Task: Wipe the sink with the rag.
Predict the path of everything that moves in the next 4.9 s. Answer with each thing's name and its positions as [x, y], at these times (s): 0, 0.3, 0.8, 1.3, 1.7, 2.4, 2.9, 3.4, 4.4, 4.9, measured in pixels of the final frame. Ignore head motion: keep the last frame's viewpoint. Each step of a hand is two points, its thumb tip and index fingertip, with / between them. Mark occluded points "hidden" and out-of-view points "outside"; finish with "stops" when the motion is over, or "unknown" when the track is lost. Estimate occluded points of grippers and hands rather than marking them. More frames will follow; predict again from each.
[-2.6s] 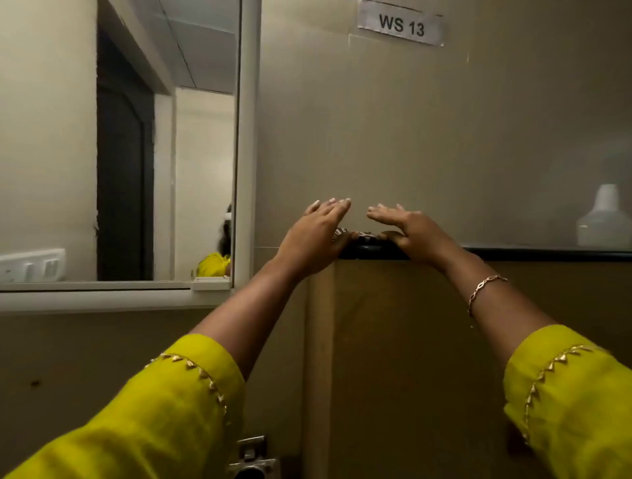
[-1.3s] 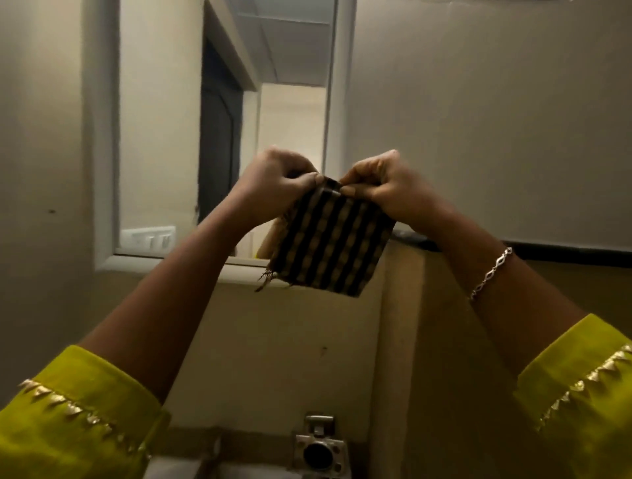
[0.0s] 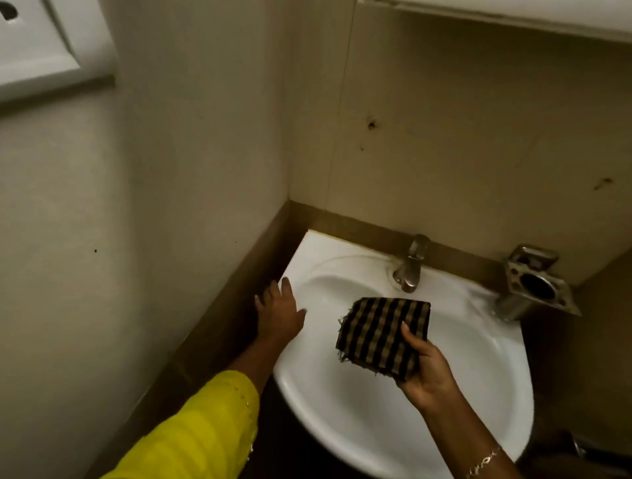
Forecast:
black and tan checkered rag: [384, 336] [377, 318] [373, 274] [376, 280] [370, 269] [318, 252] [376, 273] [317, 263] [372, 272] [320, 265]
left hand: [304, 306]/[282, 276] [290, 318]/[281, 281] [291, 312]/[279, 280] [291, 326]/[281, 292] [292, 310]/[280, 279] [292, 310]/[273, 280] [291, 315]/[266, 303] [292, 309]/[267, 298] [288, 304]/[268, 301] [281, 295]/[269, 298]
right hand: [401, 329]/[383, 315] [382, 307]/[377, 300] [351, 291]/[372, 265] [355, 284]/[369, 272] [347, 258]/[370, 247] [293, 254]/[294, 236] [356, 270]/[371, 261] [287, 260]/[295, 242] [350, 273]/[363, 268] [295, 265]/[304, 250]

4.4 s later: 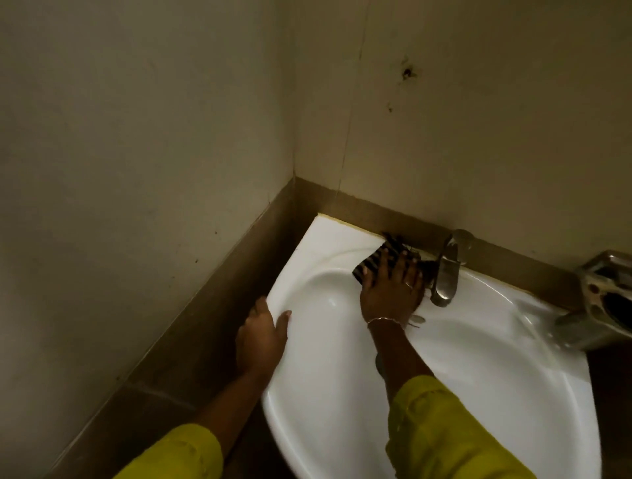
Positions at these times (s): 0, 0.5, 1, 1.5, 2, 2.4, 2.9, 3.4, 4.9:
black and tan checkered rag: [393, 270] [329, 258] [307, 270] [282, 304] [275, 354] [294, 410] outside outside [555, 433]
left hand: [286, 307]/[264, 299] [277, 296]/[265, 296] [245, 309]/[248, 298] [219, 321]/[247, 318] [267, 342]/[262, 338] [287, 373]/[261, 355] [312, 414]/[250, 388] [311, 428]/[254, 407] [313, 428]/[259, 410]
right hand: [365, 271]/[382, 264] [298, 258]/[311, 239] [283, 264]/[303, 240] [250, 318]/[275, 276] [253, 374]/[265, 330] [273, 445]/[277, 381] outside/[316, 454] outside [534, 440]/[555, 389]

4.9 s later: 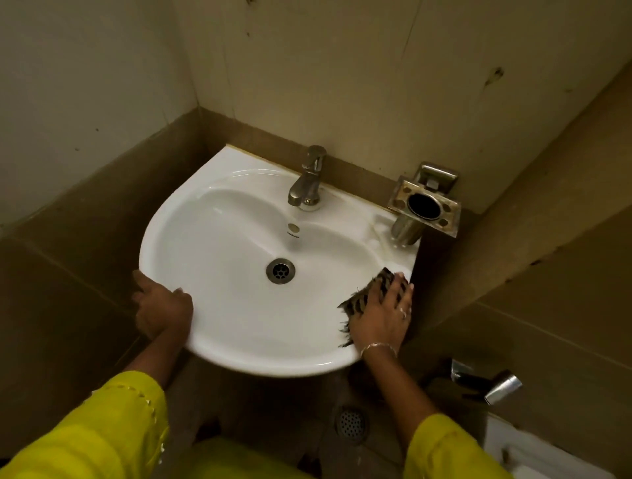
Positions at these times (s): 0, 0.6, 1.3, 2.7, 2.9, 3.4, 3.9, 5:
black and tan checkered rag: [374, 303] [383, 264] [369, 217] [255, 187] [229, 190] [169, 234] [181, 286] [354, 322]
left hand: [181, 292]/[135, 274] [181, 290]/[136, 275] [179, 290]/[135, 274] [170, 283]/[131, 273] [166, 271]/[131, 270] [153, 266]/[132, 268] [139, 273]/[126, 273] [170, 272]/[136, 283]
right hand: [358, 308]/[381, 273] [369, 285]/[386, 248] [351, 214]/[384, 208] [237, 203]/[244, 170] [211, 209]/[214, 174] [161, 231]/[154, 220] [168, 306]/[160, 281] [345, 336]/[332, 332]

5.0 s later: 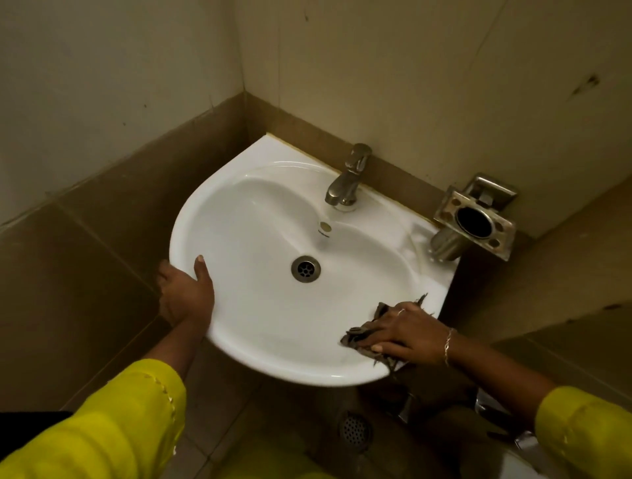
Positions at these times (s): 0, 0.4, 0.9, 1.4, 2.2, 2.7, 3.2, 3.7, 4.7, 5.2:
black and tan checkered rag: [380, 336] [393, 276] [336, 233] [285, 210] [210, 228] [213, 270] [245, 322] [319, 342] [367, 253] [313, 232]
left hand: [199, 257]/[165, 263] [201, 256]/[170, 268] [203, 255]/[170, 265] [203, 254]/[170, 261] [188, 249]/[170, 258] [185, 247]/[174, 257] [187, 246]/[173, 261] [197, 252]/[170, 264] [197, 258]/[169, 266] [198, 258]/[170, 264]
right hand: [371, 350]/[354, 341] [401, 301]/[402, 298] [352, 251]/[332, 243] [287, 231]/[274, 214] [189, 242]/[197, 215] [198, 295]/[195, 261] [241, 341]/[226, 310] [319, 354]/[300, 334] [384, 272]/[370, 268] [305, 245]/[293, 225]

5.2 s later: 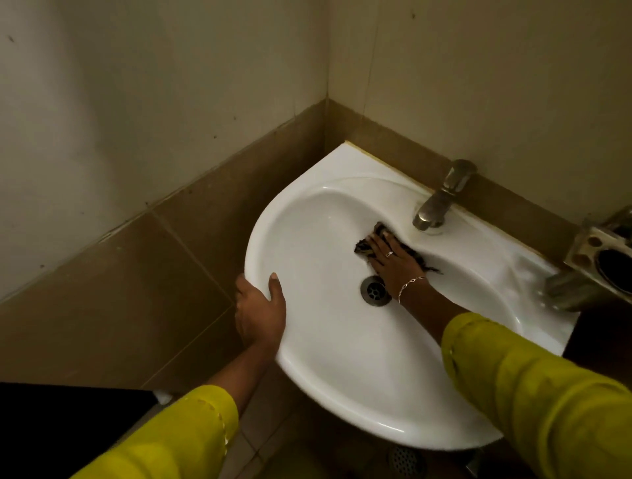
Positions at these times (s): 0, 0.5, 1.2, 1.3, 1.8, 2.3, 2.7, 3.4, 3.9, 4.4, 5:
black and tan checkered rag: [388, 252] [343, 237] [287, 264] [285, 275] [309, 335] [406, 381] [463, 326] [381, 256] [321, 234] [290, 287] [360, 366]
left hand: [272, 274]/[243, 276] [271, 272]/[244, 274] [260, 271]/[242, 271] [257, 270]/[243, 271] [258, 271]/[242, 274] stops
right hand: [379, 265]/[366, 242] [327, 254]/[324, 220] [270, 283]/[269, 251] [268, 296]/[268, 264] [307, 358]/[293, 323] [407, 398]/[380, 366] [447, 343]/[423, 319] [365, 267]/[355, 244] [309, 247]/[309, 218] [274, 307]/[268, 274] [362, 383]/[341, 352]

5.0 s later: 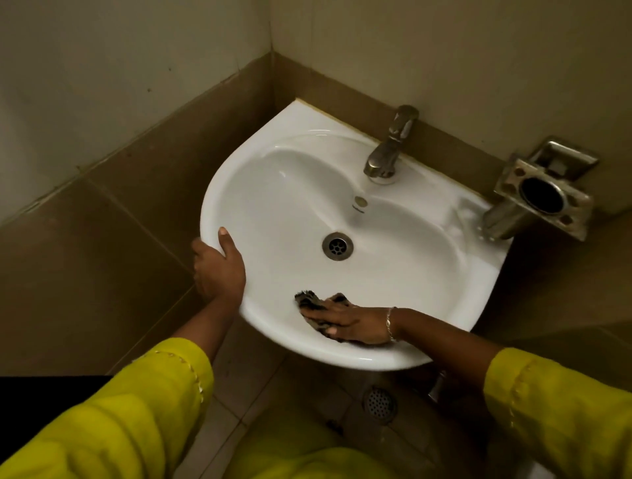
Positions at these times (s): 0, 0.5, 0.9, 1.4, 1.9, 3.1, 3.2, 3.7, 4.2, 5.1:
black and tan checkered rag: [325, 313] [410, 286] [388, 238] [326, 219] [272, 214] [371, 312] [389, 300] [372, 246] [319, 221] [309, 295]
right hand: [328, 327]/[307, 303] [400, 299]/[378, 283] [387, 257]/[388, 260] [313, 231]/[302, 204] [261, 229]/[254, 201] [376, 328]/[348, 307] [388, 314]/[361, 297] [352, 256]/[344, 236] [306, 233]/[299, 203] [306, 307]/[290, 284]

